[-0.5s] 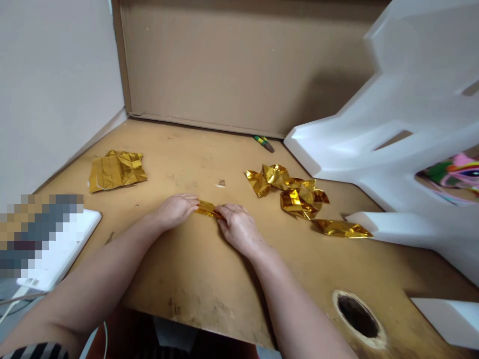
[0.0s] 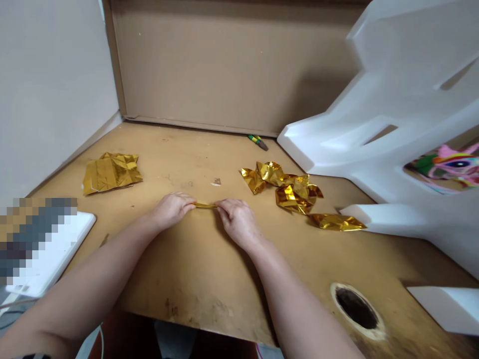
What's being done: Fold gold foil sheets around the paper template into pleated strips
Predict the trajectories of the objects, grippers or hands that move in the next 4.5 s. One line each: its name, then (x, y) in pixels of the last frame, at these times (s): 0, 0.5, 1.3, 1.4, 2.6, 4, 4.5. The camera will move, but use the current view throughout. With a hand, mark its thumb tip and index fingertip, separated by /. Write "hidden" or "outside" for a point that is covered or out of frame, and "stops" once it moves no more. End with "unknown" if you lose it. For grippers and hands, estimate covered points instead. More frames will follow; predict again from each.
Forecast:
folded gold foil piece: (205, 205) (206, 210) (206, 206) (206, 206) (205, 214) (210, 203) (199, 219)
left hand: (193, 204)/(198, 204) (200, 210)/(200, 213) (192, 196)/(189, 200) (192, 197)/(189, 201) (195, 206)/(194, 211) (195, 198)/(190, 201) (206, 214)/(203, 214)
right hand: (218, 206)/(210, 206) (207, 209)/(205, 212) (222, 202)/(225, 212) (222, 203)/(225, 212) (214, 208)/(217, 219) (225, 195)/(230, 205) (204, 212)/(208, 218)

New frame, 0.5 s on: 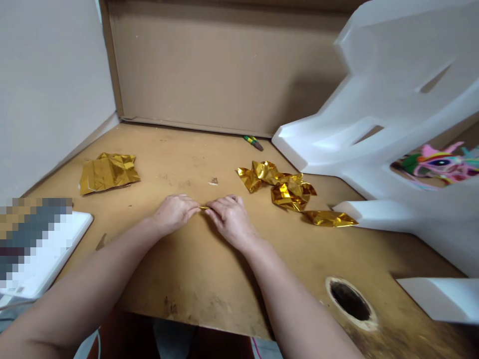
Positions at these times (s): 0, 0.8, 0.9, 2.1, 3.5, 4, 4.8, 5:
folded gold foil piece: (204, 208) (204, 204) (204, 204) (203, 212) (208, 201) (197, 217) (192, 220) (190, 215)
left hand: (198, 208)/(198, 212) (190, 195)/(187, 199) (190, 196)/(187, 200) (193, 205)/(192, 209) (192, 197)/(187, 200) (204, 212)/(201, 212) (209, 209)/(200, 212) (206, 202)/(197, 205)
right hand: (205, 208)/(203, 210) (220, 200)/(222, 210) (219, 201)/(222, 210) (212, 206)/(215, 218) (222, 193)/(227, 203) (202, 209)/(206, 217) (202, 204)/(209, 216) (196, 212)/(206, 221)

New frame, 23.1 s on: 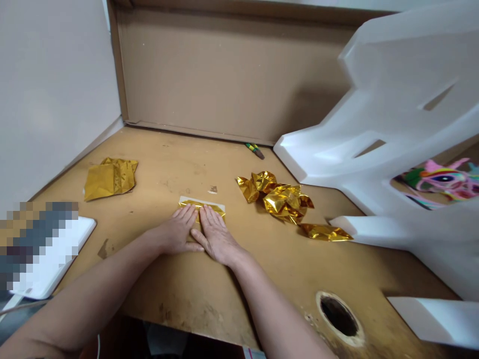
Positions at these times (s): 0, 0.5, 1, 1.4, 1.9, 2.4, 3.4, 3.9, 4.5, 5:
left hand: (204, 248)/(197, 212) (201, 245)/(198, 210) (201, 246)/(198, 211) (206, 245)/(197, 211) (206, 247)/(199, 212) (204, 245)/(198, 211) (200, 236)/(194, 211) (188, 211)/(187, 214) (185, 208)/(191, 197) (185, 208)/(192, 194)
right hand: (189, 229)/(196, 208) (194, 224)/(201, 205) (188, 230)/(193, 208) (194, 229)/(205, 210) (195, 229)/(204, 209) (191, 231)/(196, 208) (215, 225)/(212, 224) (218, 218)/(218, 224) (220, 215)/(218, 200) (220, 216)/(219, 198)

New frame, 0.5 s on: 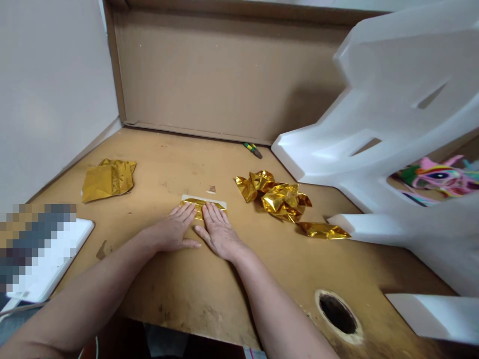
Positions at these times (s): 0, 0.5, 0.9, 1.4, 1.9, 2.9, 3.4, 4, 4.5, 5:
left hand: (200, 244)/(197, 210) (200, 246)/(197, 211) (205, 245)/(196, 211) (205, 246)/(198, 212) (203, 245)/(197, 211) (199, 235)/(193, 211) (187, 211)/(185, 214) (184, 208)/(190, 197) (183, 208)/(190, 194) (182, 209)/(187, 208)
right hand: (192, 224)/(200, 205) (187, 230)/(192, 208) (193, 229)/(204, 209) (194, 229)/(203, 209) (190, 231)/(194, 208) (214, 225)/(211, 224) (216, 217)/(217, 223) (219, 215)/(217, 199) (219, 215)/(218, 197) (221, 218)/(215, 214)

